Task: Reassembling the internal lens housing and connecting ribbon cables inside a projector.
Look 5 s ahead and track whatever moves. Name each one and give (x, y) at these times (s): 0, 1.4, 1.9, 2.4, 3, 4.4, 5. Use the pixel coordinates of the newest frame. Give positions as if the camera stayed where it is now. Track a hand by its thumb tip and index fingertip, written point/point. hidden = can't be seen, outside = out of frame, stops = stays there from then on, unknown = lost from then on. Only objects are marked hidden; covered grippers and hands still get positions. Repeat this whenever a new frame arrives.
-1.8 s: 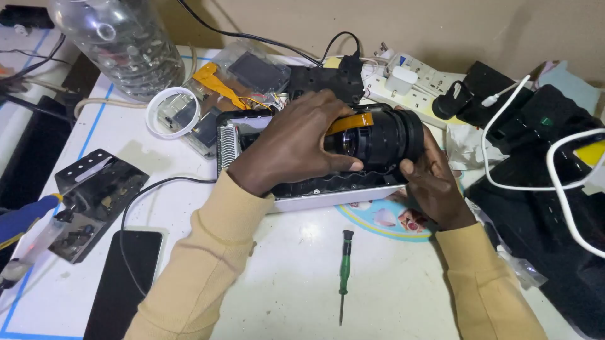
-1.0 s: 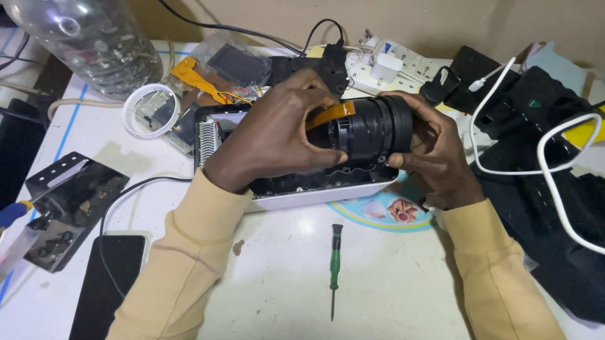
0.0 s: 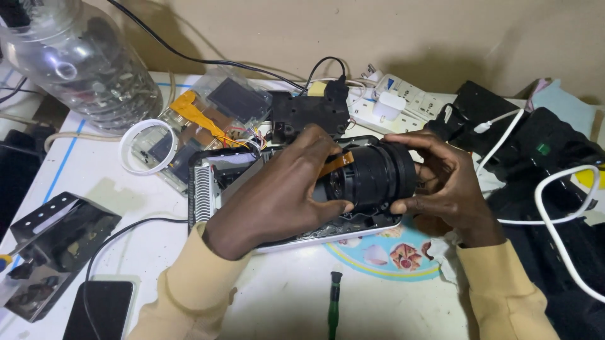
black lens assembly: (376, 176) (369, 178) stops
left hand: (348, 208)/(337, 170) (343, 214)/(335, 154) (343, 212)/(330, 163) (344, 213)/(326, 170) (343, 212)/(330, 158) (346, 214)/(329, 165) (345, 213)/(325, 168)
right hand: (394, 209)/(389, 140) (393, 204)/(384, 141) (353, 217)/(352, 151) (354, 212)/(345, 150) (357, 223)/(347, 154) (358, 211)/(345, 152) (356, 210)/(345, 149)

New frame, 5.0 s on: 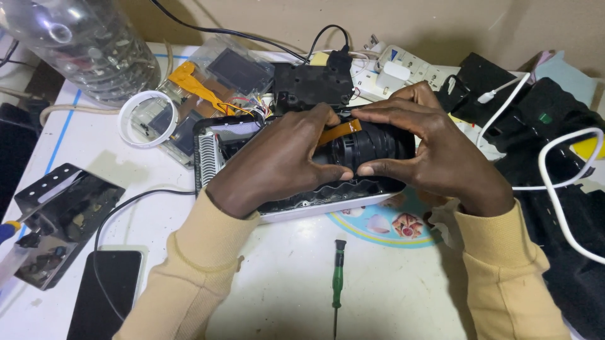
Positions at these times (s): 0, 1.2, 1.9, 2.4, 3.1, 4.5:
orange ribbon cable: (339, 131) (339, 131) (339, 131) (339, 131) (327, 128) (246, 161)
left hand: (350, 178)/(330, 135) (347, 167)/(329, 128) (347, 168)/(327, 133) (347, 170)/(325, 133) (344, 154)/(335, 115) (249, 153)/(256, 129)
right hand: (362, 175)/(351, 114) (358, 172)/(348, 107) (360, 178)/(348, 115) (357, 178)/(350, 110) (393, 145)/(382, 97) (411, 157)/(389, 142)

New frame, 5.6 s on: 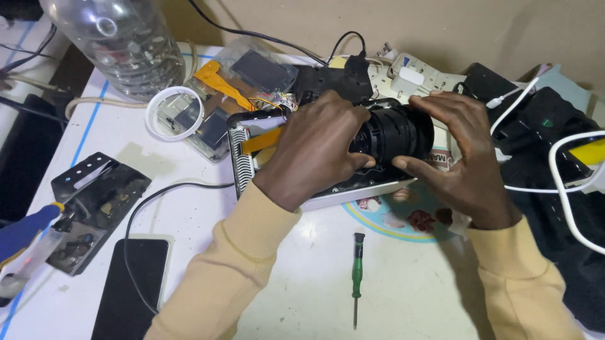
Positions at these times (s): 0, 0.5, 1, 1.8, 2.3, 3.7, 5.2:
right hand: (395, 161)/(414, 100) (387, 168)/(376, 110) (384, 160)/(373, 118) (386, 163)/(375, 109) (390, 164)/(380, 115) (386, 156)/(379, 106) (382, 164)/(370, 110)

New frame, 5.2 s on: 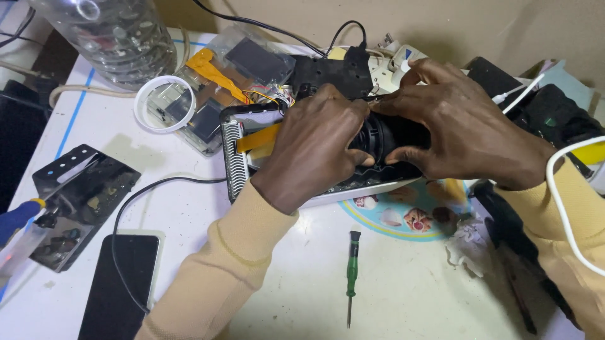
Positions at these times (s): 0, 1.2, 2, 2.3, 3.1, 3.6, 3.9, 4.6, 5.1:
right hand: (382, 163)/(371, 106) (393, 143)/(380, 105) (388, 137)/(381, 107) (390, 136)/(376, 106) (390, 156)/(388, 102) (392, 163)/(390, 106) (393, 155)/(393, 103) (390, 159)/(395, 111) (409, 138)/(403, 87)

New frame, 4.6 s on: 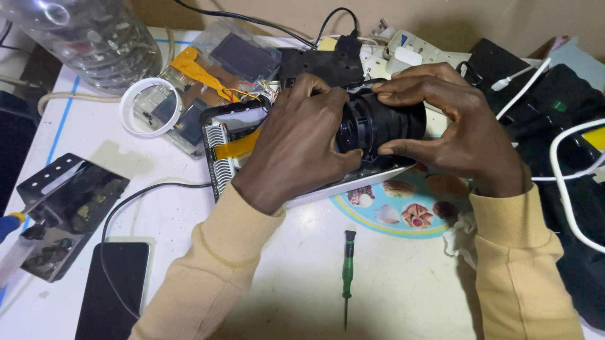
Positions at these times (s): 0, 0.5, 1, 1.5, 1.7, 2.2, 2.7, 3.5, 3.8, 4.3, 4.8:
black lens assembly: (382, 124) (382, 120) (387, 115) (390, 109) (390, 112) (392, 110) (402, 116) (395, 117) (397, 118) (398, 114) (401, 113)
left hand: (354, 152)/(336, 119) (355, 153)/(337, 117) (363, 149)/(350, 99) (372, 133)/(370, 70) (377, 131)/(367, 80) (380, 131)/(367, 77) (385, 136)/(380, 79) (383, 137)/(377, 81) (385, 138)/(379, 84) (387, 132)/(379, 78) (399, 133)/(399, 81)
right hand: (378, 155)/(381, 102) (397, 131)/(390, 76) (416, 146)/(415, 74) (421, 134)/(425, 67) (424, 124)/(415, 73) (418, 136)/(402, 72) (401, 148)/(388, 76) (400, 148)/(385, 78) (395, 150)/(388, 82) (389, 152)/(385, 71) (393, 154)/(385, 78)

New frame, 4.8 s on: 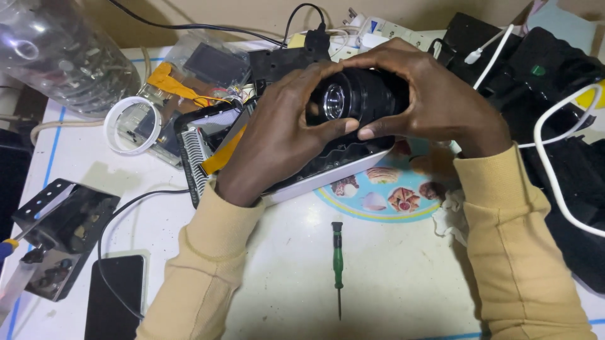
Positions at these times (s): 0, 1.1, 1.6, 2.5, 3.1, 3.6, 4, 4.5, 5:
black lens assembly: (359, 98) (371, 95) (372, 95) (366, 96) (360, 100) (365, 94) (369, 93) (367, 95) (361, 101)
left hand: (356, 118)/(351, 67) (363, 117)/(349, 61) (361, 117)/(345, 59) (356, 118)/(341, 61) (359, 118)/(348, 62) (355, 115)/(340, 59) (317, 88)/(318, 54) (346, 122)/(339, 67) (342, 145)/(327, 91)
right hand: (360, 139)/(341, 66) (357, 139)/(352, 60) (367, 132)/(351, 60) (364, 131)/(343, 60) (367, 135)/(347, 64) (364, 135)/(349, 61) (371, 131)/(351, 58) (364, 137)/(341, 62) (364, 140)/(344, 75)

